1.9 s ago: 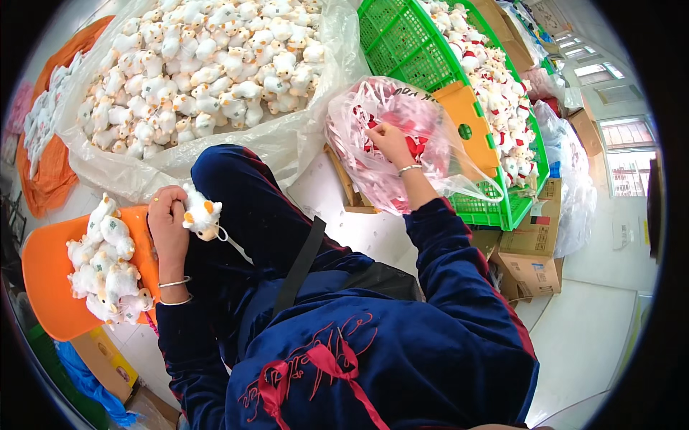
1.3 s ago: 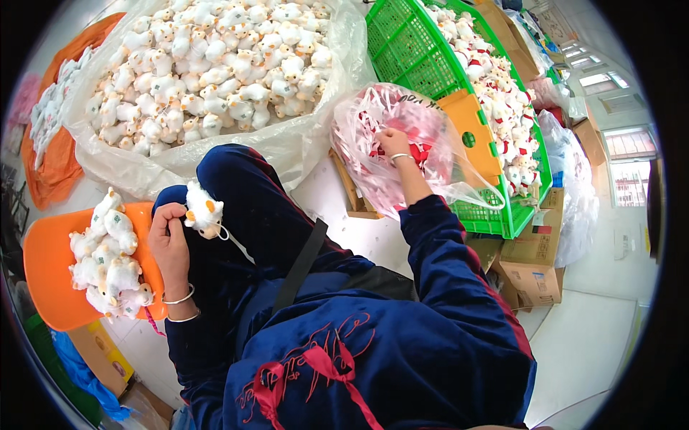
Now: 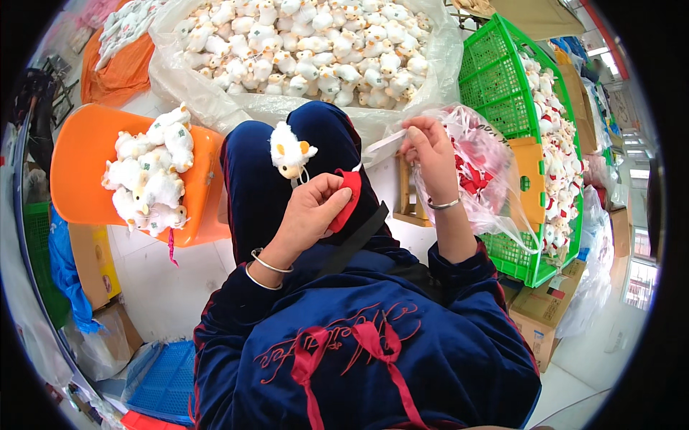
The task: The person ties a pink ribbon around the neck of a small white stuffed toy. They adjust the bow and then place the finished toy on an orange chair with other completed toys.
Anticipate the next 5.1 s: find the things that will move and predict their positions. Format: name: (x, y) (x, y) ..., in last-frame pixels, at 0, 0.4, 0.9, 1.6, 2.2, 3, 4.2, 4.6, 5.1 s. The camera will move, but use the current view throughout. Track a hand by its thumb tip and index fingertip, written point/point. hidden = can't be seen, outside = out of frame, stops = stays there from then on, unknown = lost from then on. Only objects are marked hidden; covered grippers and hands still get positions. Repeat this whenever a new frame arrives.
small white plush toy: (289, 149) (289, 149) (289, 149) (289, 149) (294, 146) (319, 148) (304, 215) stops
red bib with pink ribbon ties: (347, 198) (333, 193) (314, 186) (289, 117) (317, 149) (306, 153) (296, 214) (302, 229) (316, 227)
left hand: (347, 192)/(349, 190) (329, 189)/(336, 184) (312, 205)/(304, 178) (271, 124)/(271, 111) (291, 164)/(274, 151) (318, 178)/(315, 164) (306, 227)/(309, 225) (289, 223)/(293, 223) (298, 234)/(295, 231)
right hand: (414, 124)/(407, 127) (350, 184)/(346, 166) (335, 179)/(330, 174) (308, 118)/(303, 111) (306, 161)/(313, 147) (320, 173)/(323, 180) (301, 238)/(312, 225) (311, 227)/(316, 226) (327, 240)/(329, 236)

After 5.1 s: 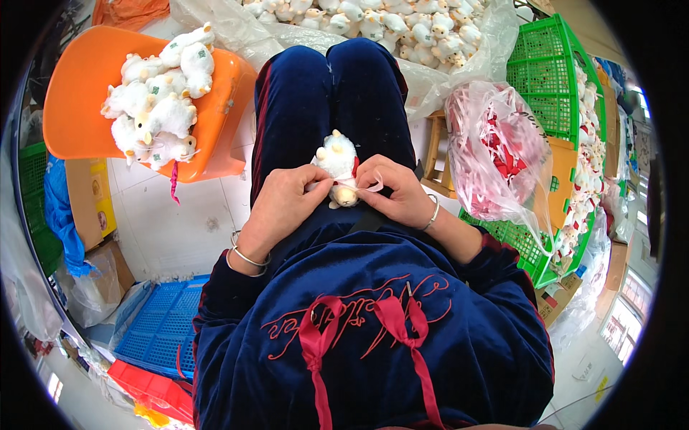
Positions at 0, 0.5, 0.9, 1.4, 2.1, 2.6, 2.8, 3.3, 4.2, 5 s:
left hand: (327, 182)/(323, 178) (333, 179)/(329, 182) (338, 186)/(331, 186) (335, 190)/(328, 186) (334, 187)/(326, 181) (325, 174)/(318, 188) (328, 179)/(325, 184) (336, 183)/(336, 177) (331, 179)/(331, 185) (337, 178)/(338, 180)

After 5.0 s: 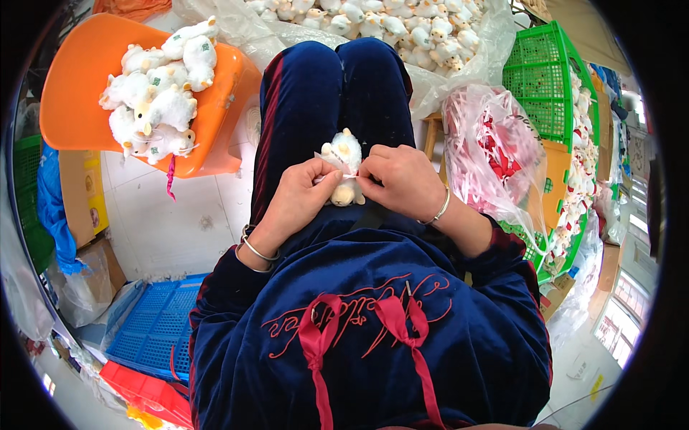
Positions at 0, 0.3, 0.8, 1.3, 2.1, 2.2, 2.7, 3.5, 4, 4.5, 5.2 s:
red bib with pink ribbon ties: (351, 175) (353, 179) (351, 177) (339, 184) (347, 180) (347, 180) (355, 183) (353, 179) (358, 174) stops
left hand: (339, 174)/(339, 178) (338, 176)/(336, 180) (327, 181)/(325, 182) (328, 182)/(324, 184) (344, 175)/(346, 180) (340, 170)/(344, 176) (355, 189)/(346, 189) (350, 181)/(352, 179) (354, 175)/(353, 176) (358, 172)/(358, 165) (356, 171)/(358, 171)
right hand: (363, 181)/(368, 176) (362, 190)/(367, 192) (355, 185)/(366, 188) (368, 182)/(381, 187) (350, 181)/(356, 172) (353, 182)/(357, 173) (357, 182)/(357, 173) (362, 169)/(357, 172) (365, 169)/(366, 175) stops

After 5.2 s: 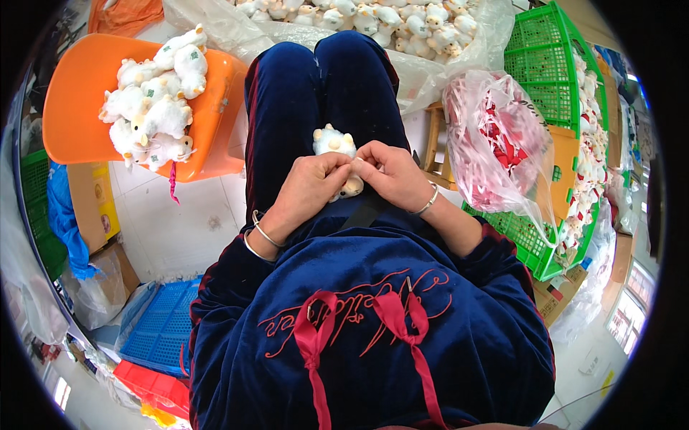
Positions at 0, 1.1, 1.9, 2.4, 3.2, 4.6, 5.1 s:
right hand: (358, 161)/(361, 165) (361, 159)/(366, 163) (366, 182)/(364, 188) (357, 168)/(348, 168) (348, 172)/(348, 162) (361, 155)/(363, 158) (362, 156)/(367, 159)

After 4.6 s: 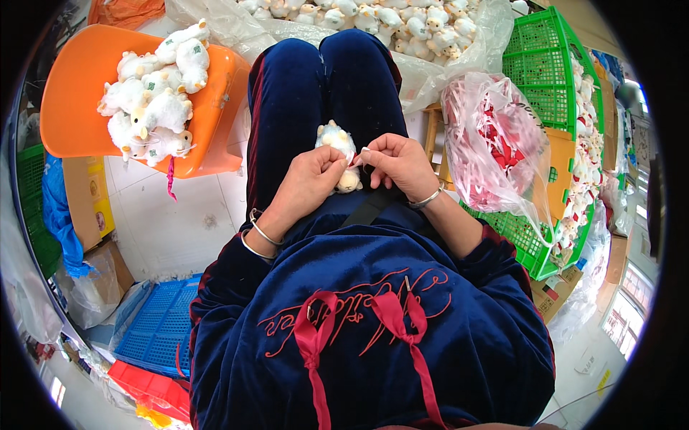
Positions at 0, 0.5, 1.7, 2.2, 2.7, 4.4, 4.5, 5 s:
left hand: (344, 162)/(345, 167) (345, 161)/(344, 167) (348, 164)/(349, 170) (347, 166)/(350, 169) (348, 168)/(351, 167) (344, 171)/(340, 168) (343, 171)/(340, 168) (337, 169)/(332, 162)
right hand: (363, 152)/(365, 156) (363, 154)/(368, 157) (358, 163)/(343, 150) (355, 170)/(342, 152) (354, 169)/(347, 151) (347, 169)/(345, 169) (346, 169)/(345, 170) (343, 163)/(342, 170)

